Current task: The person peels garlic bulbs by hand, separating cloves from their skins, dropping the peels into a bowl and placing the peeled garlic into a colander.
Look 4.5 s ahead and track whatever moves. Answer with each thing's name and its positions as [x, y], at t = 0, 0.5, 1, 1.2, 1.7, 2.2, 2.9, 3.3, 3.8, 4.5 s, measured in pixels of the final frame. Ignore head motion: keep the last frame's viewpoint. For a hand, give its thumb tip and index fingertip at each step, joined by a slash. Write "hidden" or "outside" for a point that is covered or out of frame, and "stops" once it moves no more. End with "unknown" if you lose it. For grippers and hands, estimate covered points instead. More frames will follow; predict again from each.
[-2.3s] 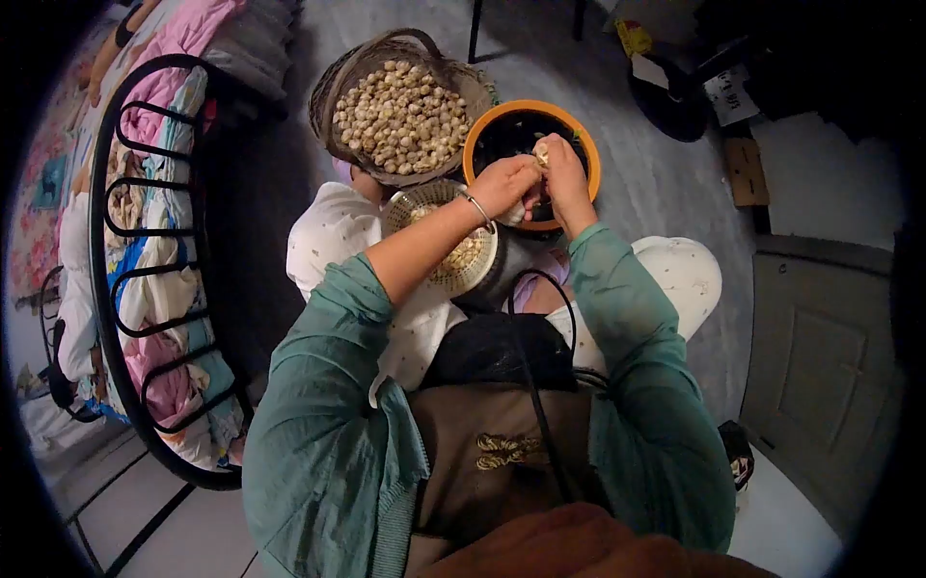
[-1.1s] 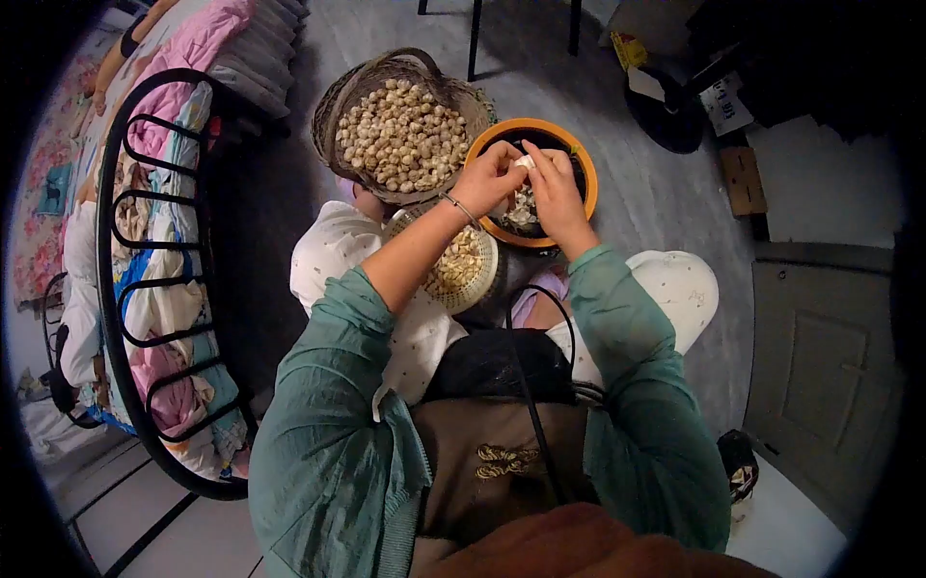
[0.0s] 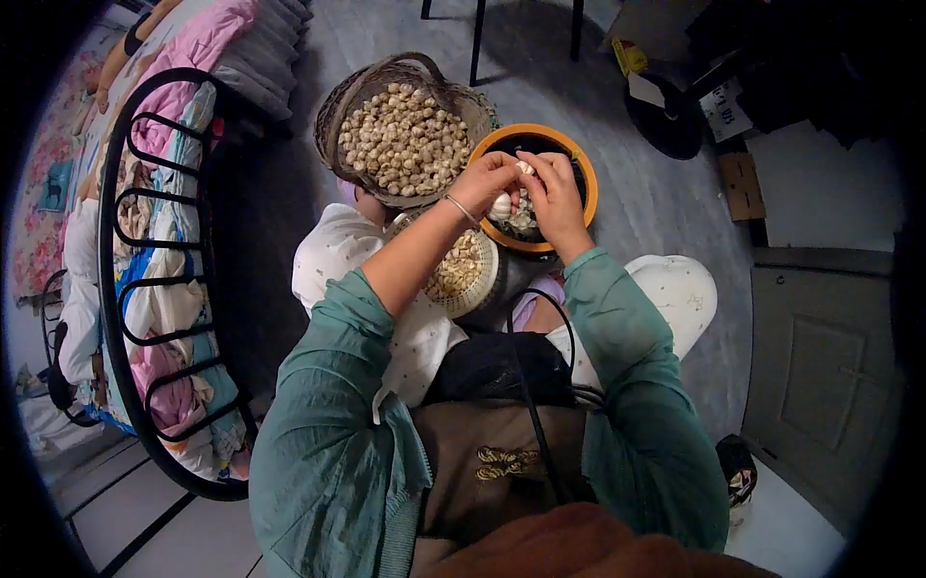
garlic clove: [524, 168] [519, 171] [528, 167] [534, 163] [526, 169] [529, 168] [542, 164] [529, 173] stops
right hand: [528, 174]/[524, 152] [525, 175]/[517, 157] [541, 160]/[527, 150] [548, 158]/[529, 150] [527, 173]/[523, 154] [538, 164]/[524, 153] [541, 164]/[542, 146] [531, 170]/[527, 157] [534, 165]/[526, 155] [533, 167]/[531, 176]

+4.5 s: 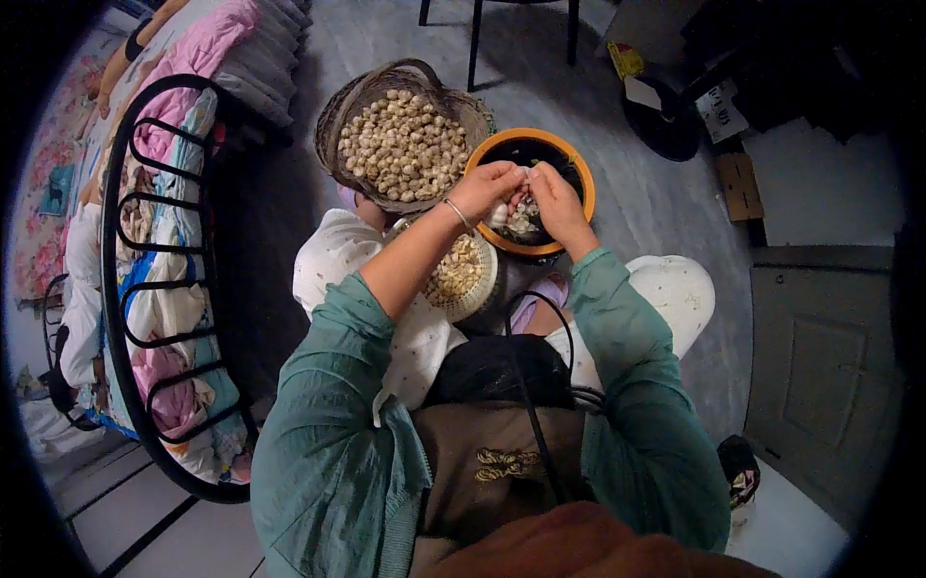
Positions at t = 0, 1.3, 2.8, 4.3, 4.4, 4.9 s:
white garlic bulb: [496, 214] [465, 221] [508, 184] [530, 174] [531, 171] [536, 165]
left hand: [521, 166]/[522, 183] [508, 192]/[500, 206] [486, 140]/[509, 148] [514, 168]/[508, 179] stops
right hand: [530, 171]/[527, 179] [538, 170]/[523, 165] [502, 193]/[507, 164] [520, 185]/[525, 157] [520, 181]/[526, 153] [528, 174]/[533, 148]

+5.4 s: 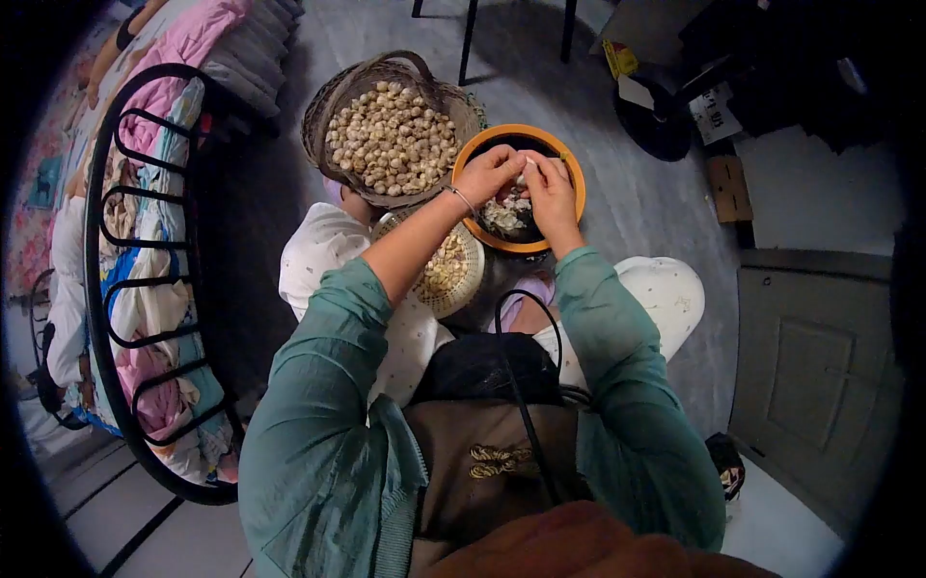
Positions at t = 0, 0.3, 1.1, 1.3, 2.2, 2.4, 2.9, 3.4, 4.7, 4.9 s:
left hand: [524, 153]/[520, 166] [525, 160]/[523, 171] [513, 144]/[514, 158] [508, 143]/[511, 160] [516, 156]/[512, 172] [512, 154]/[501, 170] [531, 162]/[517, 170] [513, 161]/[502, 171] [515, 160]/[517, 181] [517, 150]/[509, 156]

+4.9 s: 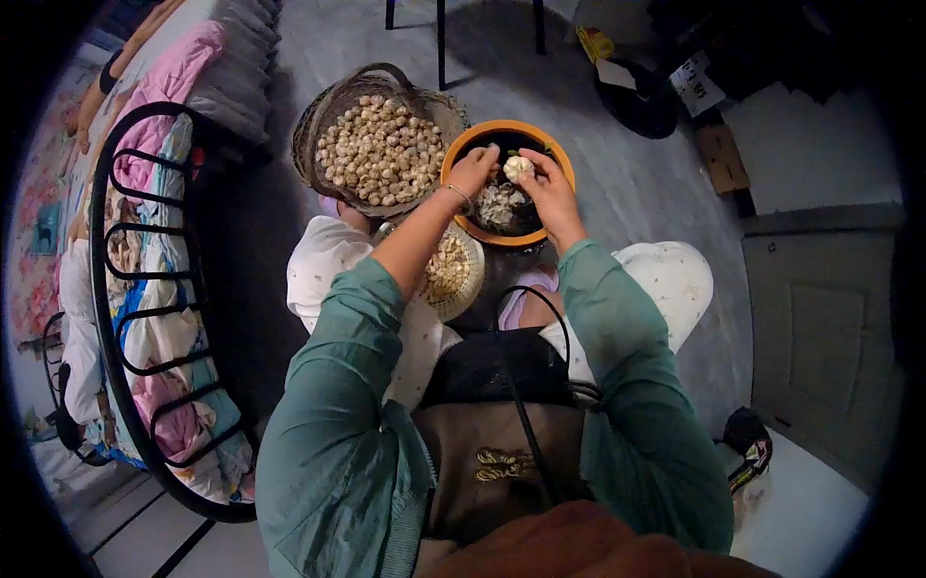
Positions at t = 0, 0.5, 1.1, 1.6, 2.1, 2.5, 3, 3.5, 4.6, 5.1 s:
white garlic bulb: [518, 169] [517, 170] [526, 161] [513, 162] [512, 165] [504, 165] [507, 162] [504, 164] [488, 173] hidden
left hand: [499, 145]/[493, 152] [514, 154]/[508, 169] [513, 149]/[518, 162] [507, 152]/[515, 166] [502, 154]/[518, 162] [499, 155]/[505, 163] [504, 157]/[511, 168] [503, 159]/[506, 174] [484, 142]/[503, 159] [505, 157]/[504, 162]
right hand: [519, 171]/[521, 151] [508, 176]/[515, 154] [523, 160]/[526, 152] [527, 151]/[516, 155] [529, 153]/[521, 159] [515, 153]/[515, 145] [512, 157]/[510, 158] [514, 159]/[512, 158] [527, 145]/[507, 151] [514, 150]/[511, 158]

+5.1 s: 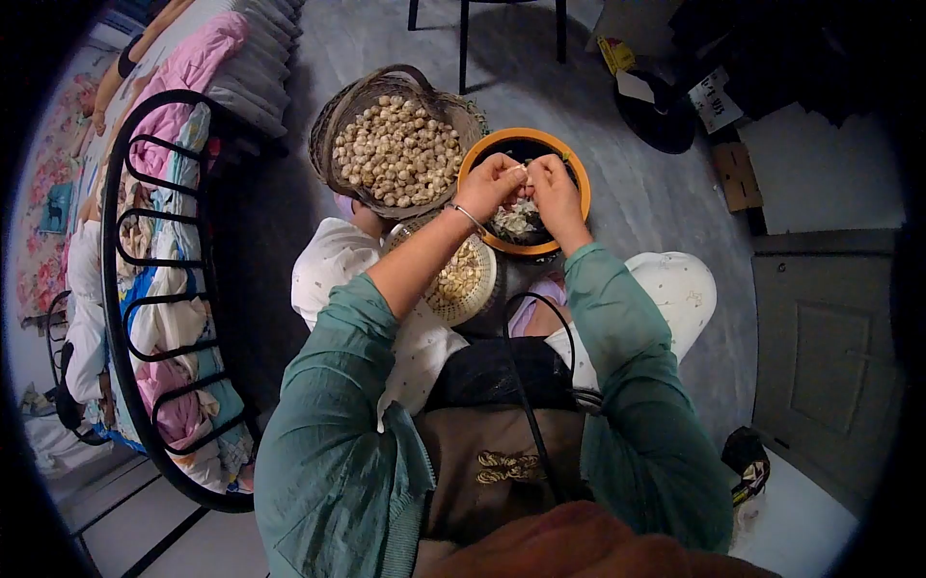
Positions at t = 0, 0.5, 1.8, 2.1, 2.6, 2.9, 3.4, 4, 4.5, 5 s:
garlic clove: [524, 169] [517, 165] [522, 178] [523, 173] [517, 176] [520, 180] [526, 179] [513, 155] [509, 153] [529, 163]
left hand: [523, 167]/[522, 171] [521, 164]/[519, 162] [527, 184]/[518, 168] [527, 174]/[520, 162] [525, 176]/[514, 164] [526, 179]/[517, 167] [526, 170]/[522, 163] [508, 148]/[518, 149] [504, 144]/[515, 153] [521, 152]/[527, 177]

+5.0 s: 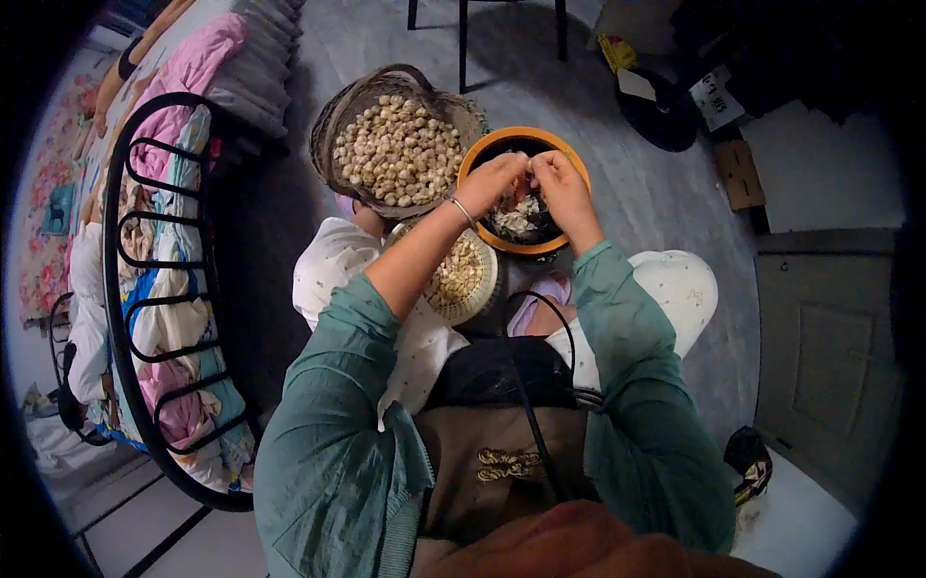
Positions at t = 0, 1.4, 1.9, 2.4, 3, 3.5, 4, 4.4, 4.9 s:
white garlic bulb: hidden [512, 179] [528, 161] [525, 164] [524, 161] [525, 166] stops
left hand: [519, 151]/[526, 177] [489, 129]/[520, 145] [525, 159]/[534, 164] [530, 166]/[533, 162] [526, 164]/[531, 161] [528, 167]/[535, 168] [530, 168]/[537, 174] [530, 168]/[537, 179] [526, 166]/[532, 185]
right hand: [537, 158]/[533, 165] [515, 177]/[513, 165] [536, 158]/[528, 148] [535, 161]/[531, 152] [534, 161]/[533, 149] [535, 159]/[534, 156] [535, 158]/[538, 161] stops

